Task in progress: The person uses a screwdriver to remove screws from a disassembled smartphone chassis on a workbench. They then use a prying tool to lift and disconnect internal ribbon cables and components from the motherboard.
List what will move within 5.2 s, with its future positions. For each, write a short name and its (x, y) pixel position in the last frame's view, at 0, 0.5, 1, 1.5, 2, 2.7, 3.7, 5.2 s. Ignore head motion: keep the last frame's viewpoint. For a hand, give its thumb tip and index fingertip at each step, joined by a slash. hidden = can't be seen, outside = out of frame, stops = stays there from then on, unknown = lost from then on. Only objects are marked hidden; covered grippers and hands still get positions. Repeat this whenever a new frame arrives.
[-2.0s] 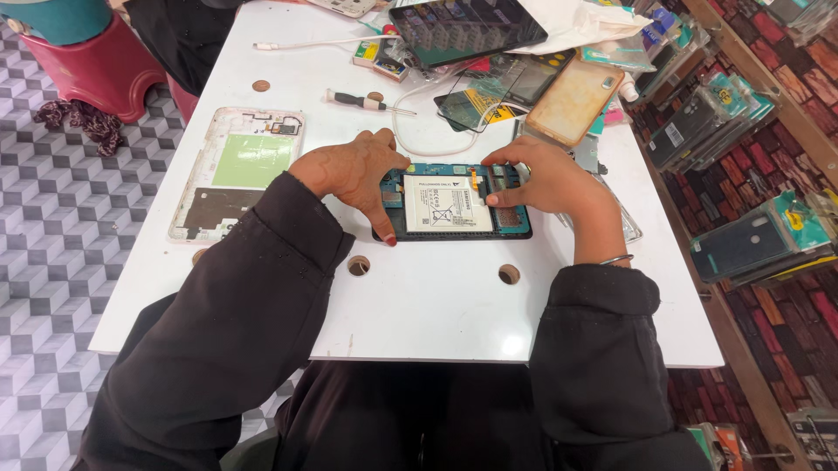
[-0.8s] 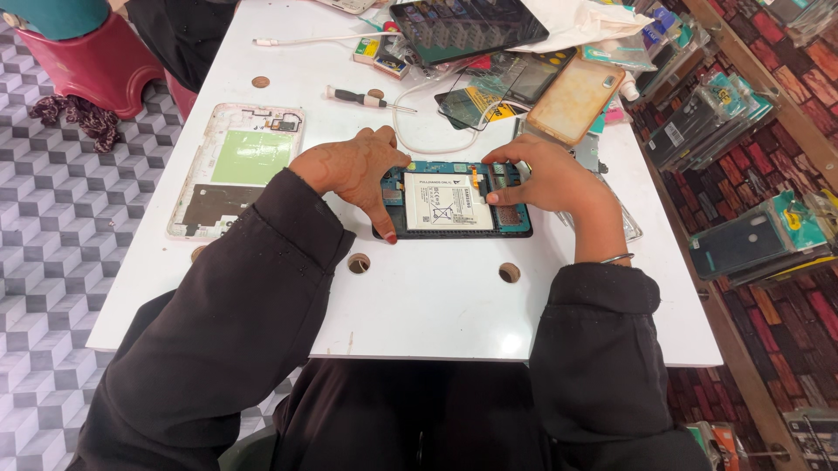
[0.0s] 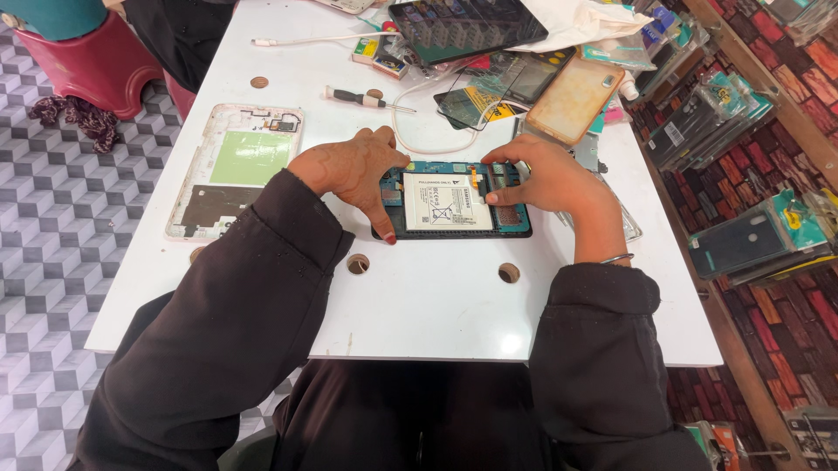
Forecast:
right hand: (489, 205)/(484, 164) (490, 205)/(484, 164) (489, 204)/(483, 163) (489, 204)/(484, 165) (489, 204)/(484, 164) (491, 195)/(484, 163) (471, 89)/(459, 43) (487, 76)/(482, 30)

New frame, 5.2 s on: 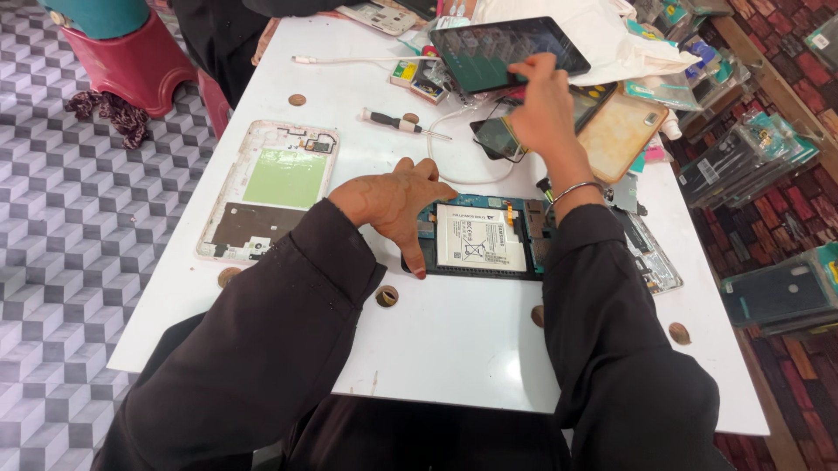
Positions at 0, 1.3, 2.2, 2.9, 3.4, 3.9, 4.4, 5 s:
right hand: (527, 109)/(528, 64) (539, 103)/(541, 56) (542, 104)/(546, 63) (542, 103)/(537, 58) (538, 103)/(526, 60) (535, 103)/(523, 61) (519, 110)/(501, 71) (525, 102)/(512, 57)

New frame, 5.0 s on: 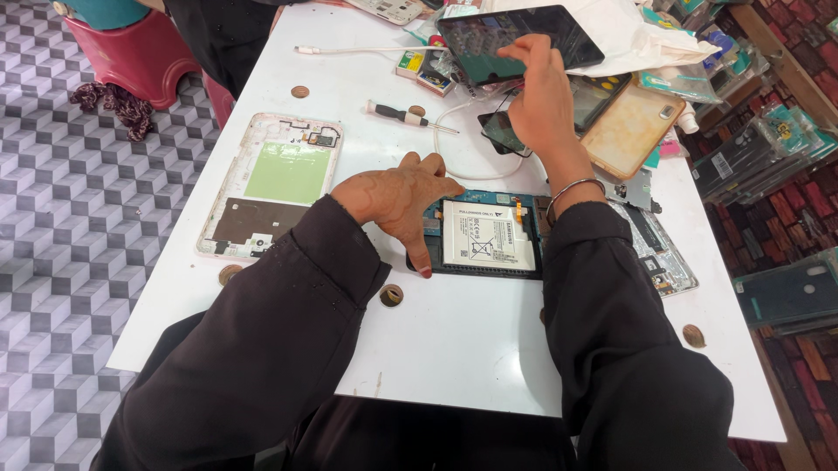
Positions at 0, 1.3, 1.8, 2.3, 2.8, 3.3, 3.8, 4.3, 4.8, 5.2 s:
green and black precision screwdriver: (565, 205) (565, 205) (565, 205) (565, 205) (577, 223) (600, 139) (478, 145) (493, 157) (514, 148) (469, 184)
left hand: (423, 280)/(459, 200) (421, 280)/(457, 198) (423, 281)/(457, 198) (418, 274)/(450, 192) (421, 241)/(434, 190) (418, 229)/(440, 193) (411, 217)/(428, 185) (359, 163)/(353, 144) (419, 219)/(417, 199) (412, 218)/(411, 201)
right hand: (533, 94)/(521, 47) (526, 99)/(515, 58) (541, 91)/(541, 49) (606, 93)/(618, 72) (566, 225)/(584, 211) (595, 141)/(601, 132) (466, 162)/(508, 103) (472, 187)/(497, 103) (493, 161)/(508, 124) (441, 221)/(456, 154)

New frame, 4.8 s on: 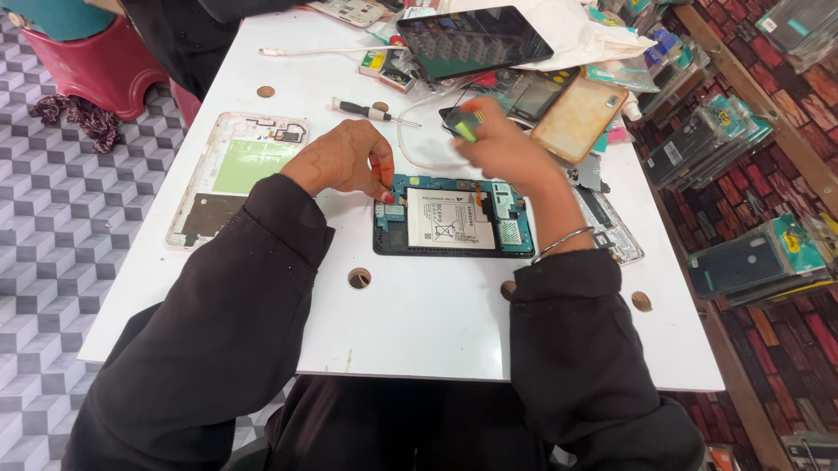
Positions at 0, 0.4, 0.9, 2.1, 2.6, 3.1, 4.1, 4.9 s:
green and black precision screwdriver: (466, 130) (425, 164) (426, 162) (430, 160) (432, 151) (537, 90) (497, 157) (487, 163)
left hand: (385, 205)/(382, 186) (378, 205)/(377, 189) (377, 204)/(377, 188) (391, 204)/(380, 185) (393, 197)/(382, 185) (397, 202)/(387, 188) (399, 205)/(405, 178) (471, 269)/(465, 182)
right hand: (452, 146)/(465, 110) (405, 205)/(416, 141) (403, 207)/(414, 141) (403, 207)/(417, 165) (409, 173)/(416, 160) (513, 101)/(529, 78) (477, 191)/(485, 183) (483, 188)/(481, 185)

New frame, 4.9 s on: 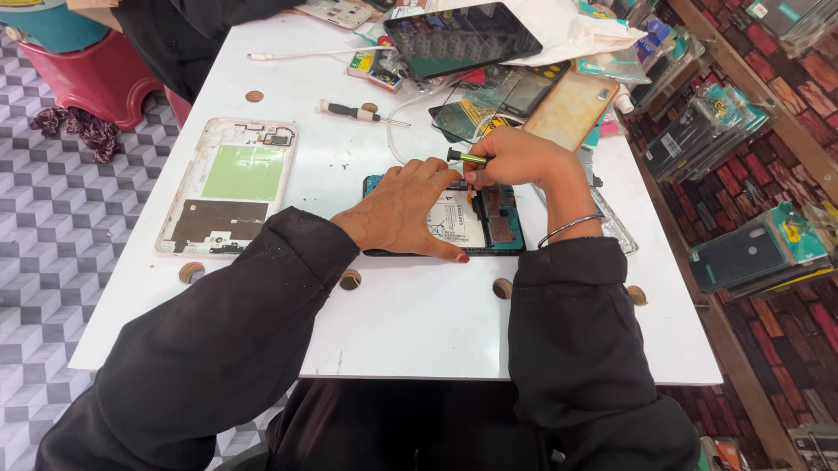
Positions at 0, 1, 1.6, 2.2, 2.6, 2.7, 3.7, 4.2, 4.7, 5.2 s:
opened tablet chassis with white battery and blue motherboard: (443, 216) (428, 239) (426, 243) (428, 242) (429, 242) (429, 242) (419, 249) stops
green and black precision screwdriver: (475, 160) (513, 125) (534, 169) (533, 188) (503, 202) (501, 202) (492, 202) stops
left hand: (462, 266)/(455, 179) (460, 217)/(452, 203) (451, 206)/(451, 204) (458, 212)/(454, 208) (466, 292)/(455, 210) (457, 303)/(454, 211) (441, 219)/(445, 216) (443, 220)/(446, 218) (449, 228)/(444, 223) (445, 226)/(447, 223)
right hand: (474, 185)/(473, 182) (502, 102)/(498, 113) (528, 172)/(567, 151) (533, 203)/(559, 189) (509, 208)/(507, 197) (505, 212)/(503, 200) (497, 213)/(495, 204) stops

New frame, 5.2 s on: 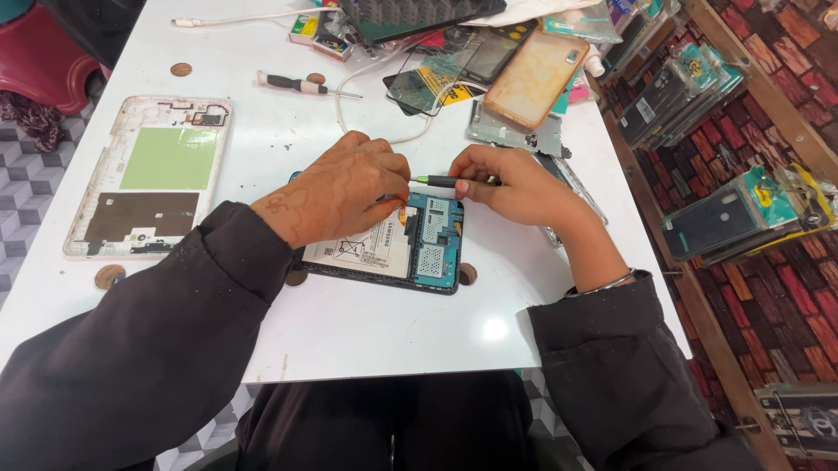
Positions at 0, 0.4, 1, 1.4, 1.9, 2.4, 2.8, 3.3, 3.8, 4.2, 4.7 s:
green and black precision screwdriver: (450, 182) (449, 182) (449, 181) (447, 180) (445, 177) (452, 186) (453, 202) stops
left hand: (400, 209)/(403, 205) (398, 211)/(400, 206) (397, 208)/(393, 192) (405, 214)/(387, 208) (401, 220)/(381, 210) (393, 216)/(382, 201) (393, 219)/(385, 198) (395, 227)/(387, 200) (398, 227)/(395, 198) stops
right hand: (459, 188)/(455, 181) (458, 189)/(455, 181) (458, 187)/(455, 179) (458, 187)/(454, 180) (463, 184)/(455, 175) (466, 190)/(467, 187) (457, 206)/(467, 200) (454, 205)/(462, 200) (453, 207)/(466, 207) (452, 207)/(468, 206) (454, 207)/(469, 200)

